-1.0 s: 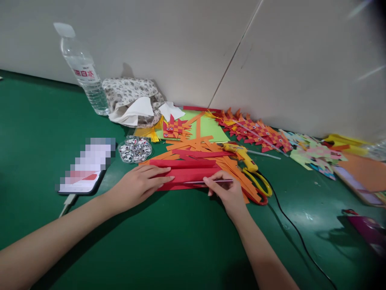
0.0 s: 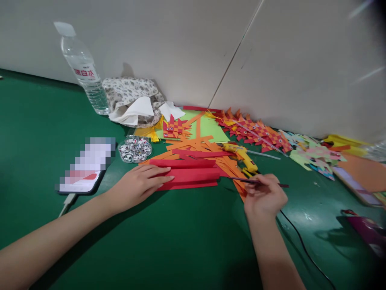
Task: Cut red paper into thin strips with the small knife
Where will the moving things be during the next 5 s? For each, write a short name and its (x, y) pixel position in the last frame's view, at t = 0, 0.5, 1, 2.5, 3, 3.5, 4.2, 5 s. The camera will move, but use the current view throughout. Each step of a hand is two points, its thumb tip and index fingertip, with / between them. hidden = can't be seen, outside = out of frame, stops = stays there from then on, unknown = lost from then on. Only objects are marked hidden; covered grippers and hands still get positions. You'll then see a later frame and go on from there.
small purple craft knife: (258, 182) (205, 184) (211, 183) (249, 180) (226, 179) (251, 181) (235, 179) (208, 185)
right hand: (258, 176)/(261, 183) (201, 183)/(204, 186) (206, 179)/(210, 186) (246, 173)/(250, 180) (222, 173)/(227, 180) (247, 174)/(252, 181) (230, 173)/(236, 179) (204, 181)/(208, 186)

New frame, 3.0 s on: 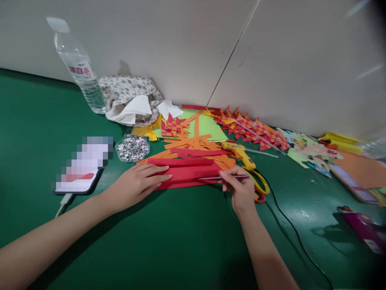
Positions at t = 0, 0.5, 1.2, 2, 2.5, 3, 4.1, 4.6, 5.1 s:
small purple craft knife: (224, 177) (249, 179) (233, 177) (206, 183) (218, 180) (233, 181) (201, 186) (220, 180) (202, 184)
right hand: (220, 172)/(225, 178) (245, 172)/(250, 179) (228, 172)/(234, 178) (202, 179)/(206, 185) (213, 174)/(218, 182) (227, 174)/(232, 182) (197, 186)/(198, 188) (215, 176)/(219, 182) (199, 182)/(202, 185)

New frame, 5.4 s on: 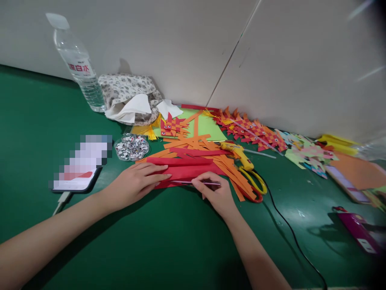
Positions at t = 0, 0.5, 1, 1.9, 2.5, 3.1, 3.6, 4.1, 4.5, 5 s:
small purple craft knife: (197, 183) (223, 179) (204, 186) (225, 180) (193, 185) (243, 180) (214, 183) (216, 183) (206, 187) (201, 189)
left hand: (155, 181)/(170, 176) (155, 182)/(170, 177) (154, 182)/(169, 176) (155, 182)/(169, 176) (155, 181)/(170, 176) (155, 181)/(169, 176) (160, 192)/(166, 176) (152, 183)/(162, 182) (154, 187)/(162, 181) (151, 188)/(146, 188)
right hand: (193, 180)/(196, 185) (219, 175)/(222, 180) (199, 183)/(202, 187) (219, 175)/(224, 181) (188, 183)/(192, 187) (240, 174)/(244, 182) (210, 178)/(214, 183) (212, 178)/(216, 183) (202, 183)/(204, 188) (197, 185)/(202, 193)

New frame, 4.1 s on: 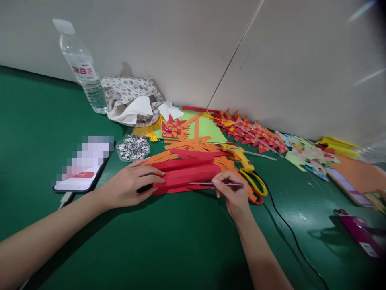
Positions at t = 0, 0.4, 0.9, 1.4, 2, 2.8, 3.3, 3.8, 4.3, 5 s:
small purple craft knife: (217, 184) (207, 188) (201, 191) (201, 191) (192, 191) (211, 187) (188, 190) (204, 187) (188, 190) (194, 189)
left hand: (153, 184)/(163, 183) (155, 188)/(163, 182) (152, 189)/(147, 189) (150, 190)/(152, 190) stops
right hand: (213, 179)/(217, 185) (203, 184)/(205, 189) (198, 187)/(203, 194) (197, 187)/(204, 195) (189, 189)/(191, 194) (204, 181)/(211, 189) (184, 188)/(188, 193) (199, 185)/(204, 189) (185, 189)/(188, 192) (190, 186)/(195, 192)

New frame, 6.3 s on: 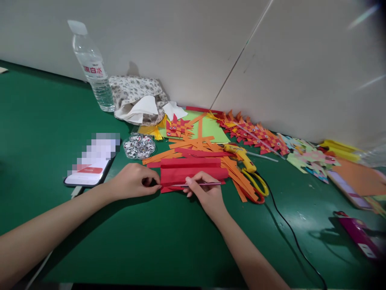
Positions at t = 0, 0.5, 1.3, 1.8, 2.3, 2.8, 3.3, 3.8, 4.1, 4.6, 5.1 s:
left hand: (158, 185)/(157, 186) (158, 185)/(158, 186) (157, 186)/(157, 187) (156, 184)/(153, 184) stops
right hand: (187, 178)/(191, 187) (182, 178)/(185, 187) (181, 179)/(184, 187) (181, 178)/(186, 186) (182, 176)/(186, 184) (182, 177)/(186, 185) (193, 173)/(198, 185) (188, 175)/(192, 186) (186, 177)/(189, 186) (180, 180)/(185, 188) (180, 180)/(185, 188)

